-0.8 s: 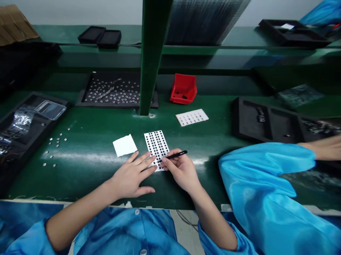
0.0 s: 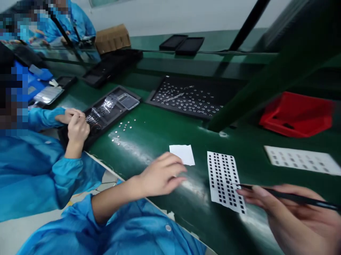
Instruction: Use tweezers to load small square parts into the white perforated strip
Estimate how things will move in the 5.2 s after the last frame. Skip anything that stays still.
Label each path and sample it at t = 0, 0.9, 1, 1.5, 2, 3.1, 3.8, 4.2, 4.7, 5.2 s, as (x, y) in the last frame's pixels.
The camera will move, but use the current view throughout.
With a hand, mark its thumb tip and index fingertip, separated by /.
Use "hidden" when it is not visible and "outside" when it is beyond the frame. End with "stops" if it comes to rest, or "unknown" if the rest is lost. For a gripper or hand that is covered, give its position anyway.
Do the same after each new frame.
black tweezers: (285, 196) (249, 169) (265, 167) (313, 174) (292, 172) (296, 175) (292, 174) (272, 168) (253, 165) (254, 167)
small white square frame: hidden (207, 163) (215, 158) (241, 157) (230, 158) (230, 159) (229, 159) (220, 158) (212, 157) (212, 158)
left hand: (184, 179)/(184, 173) (150, 141)/(146, 141) (173, 142)/(169, 140) (212, 154)/(217, 152) (210, 156)/(217, 153) (211, 160)/(222, 146) (213, 158)/(218, 148) (214, 162)/(212, 153) (210, 153)/(211, 154) (211, 158)/(210, 154)
right hand: (251, 185)/(269, 188) (232, 163)/(241, 165) (244, 159)/(255, 162) (276, 161)/(296, 168) (259, 163)/(280, 167) (260, 165)/(284, 170) (256, 164)/(281, 169) (243, 160)/(264, 165) (228, 159)/(246, 163) (230, 158)/(246, 163)

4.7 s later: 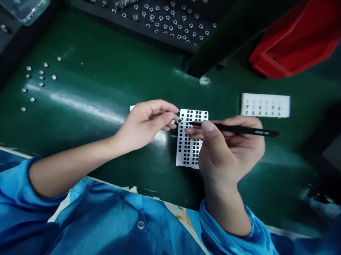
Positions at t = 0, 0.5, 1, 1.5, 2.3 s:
black tweezers: (233, 129) (237, 132) (235, 132) (234, 131) (224, 126)
left hand: (178, 115)/(180, 115) (179, 122)/(178, 116) (179, 121)/(177, 118) (178, 113)/(177, 116) (179, 100)/(177, 112)
right hand: (202, 121)/(224, 124) (205, 122)/(225, 126) (205, 125)/(227, 127) (204, 123)/(225, 125) (198, 120)/(218, 121)

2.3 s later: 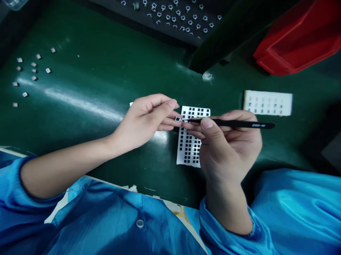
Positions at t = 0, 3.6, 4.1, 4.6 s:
left hand: (182, 96)/(179, 109) outside unknown

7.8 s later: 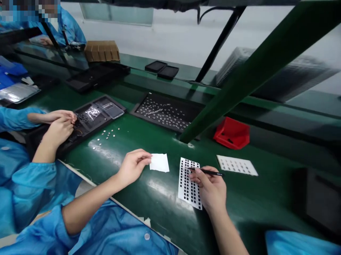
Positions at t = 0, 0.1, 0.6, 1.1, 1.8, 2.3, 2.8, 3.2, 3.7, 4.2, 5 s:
black tweezers: (207, 172) (209, 173) (228, 193) (208, 189) (214, 190) (203, 156) (197, 159) (200, 159) (201, 160) stops
left hand: (150, 159)/(152, 161) (159, 164)/(161, 164) (175, 174)/(181, 179) (170, 191)/(175, 196) (175, 186)/(182, 192) (173, 157)/(172, 157) (174, 157)/(173, 156) (173, 158)/(174, 156) (174, 158)/(172, 156) stops
right hand: (196, 168)/(201, 168) (200, 169)/(207, 169) (212, 186)/(221, 189) (195, 183)/(202, 188) (201, 185)/(208, 188) (191, 152)/(199, 155) (186, 155)/(195, 158) (187, 157)/(197, 158) (189, 157)/(199, 158) (189, 157)/(199, 159) (192, 157)/(202, 160)

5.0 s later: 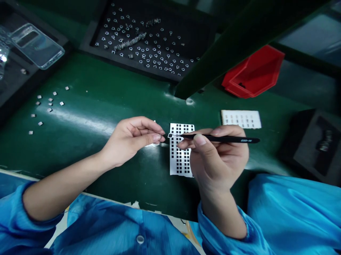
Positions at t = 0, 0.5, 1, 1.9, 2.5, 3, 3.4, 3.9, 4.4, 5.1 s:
black tweezers: (220, 138) (218, 137) (213, 137) (195, 133) (195, 133) (193, 134) (194, 134) (194, 134) (195, 135) (210, 137)
small white square frame: (170, 135) (168, 135) (166, 136) (158, 135) (158, 135) (157, 135) (157, 135) (157, 135) (157, 135) (146, 125)
left hand: (165, 137)/(162, 131) (163, 138)/(164, 135) (164, 132)/(160, 130) (159, 132)/(162, 130) (156, 133)/(161, 130) (156, 133)/(160, 130) (157, 132)/(161, 130) (156, 132)/(161, 130) (157, 133)/(161, 130) (154, 123)/(139, 123)
right hand: (196, 135)/(212, 136) (193, 135)/(209, 134) (189, 135)/(206, 135) (174, 133)/(188, 130) (173, 133)/(188, 130) (172, 132)/(187, 131) (172, 132)/(187, 132) (171, 132)/(186, 131) (171, 133)/(184, 133) (186, 132)/(200, 132)

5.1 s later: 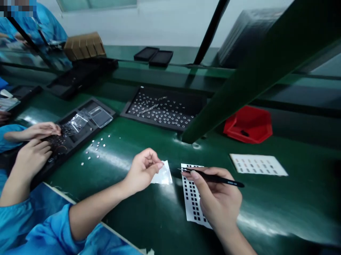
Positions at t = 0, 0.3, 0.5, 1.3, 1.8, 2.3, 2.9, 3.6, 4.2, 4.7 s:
black tweezers: (212, 178) (216, 181) (216, 183) (222, 192) (224, 192) (226, 200) (258, 235) (224, 203) (236, 206) (224, 184)
small white square frame: (161, 164) (143, 112) hidden hidden hidden hidden hidden hidden hidden hidden
left hand: (167, 163)/(156, 162) (144, 113)/(142, 113) (148, 109)/(145, 109) (148, 106)/(146, 107) (104, 140)/(103, 139) (97, 156)/(98, 157) (150, 178)/(153, 180) (173, 205)/(182, 211) (183, 207)/(188, 213) (184, 185)/(179, 178)
right hand: (192, 171)/(204, 173) (193, 175)/(201, 176) (193, 176)/(200, 177) (197, 182)/(207, 184) (194, 183)/(204, 183) (197, 189)/(210, 191) (230, 222)/(238, 222) (204, 197)/(212, 198) (216, 199)/(225, 199) (205, 177)/(221, 178)

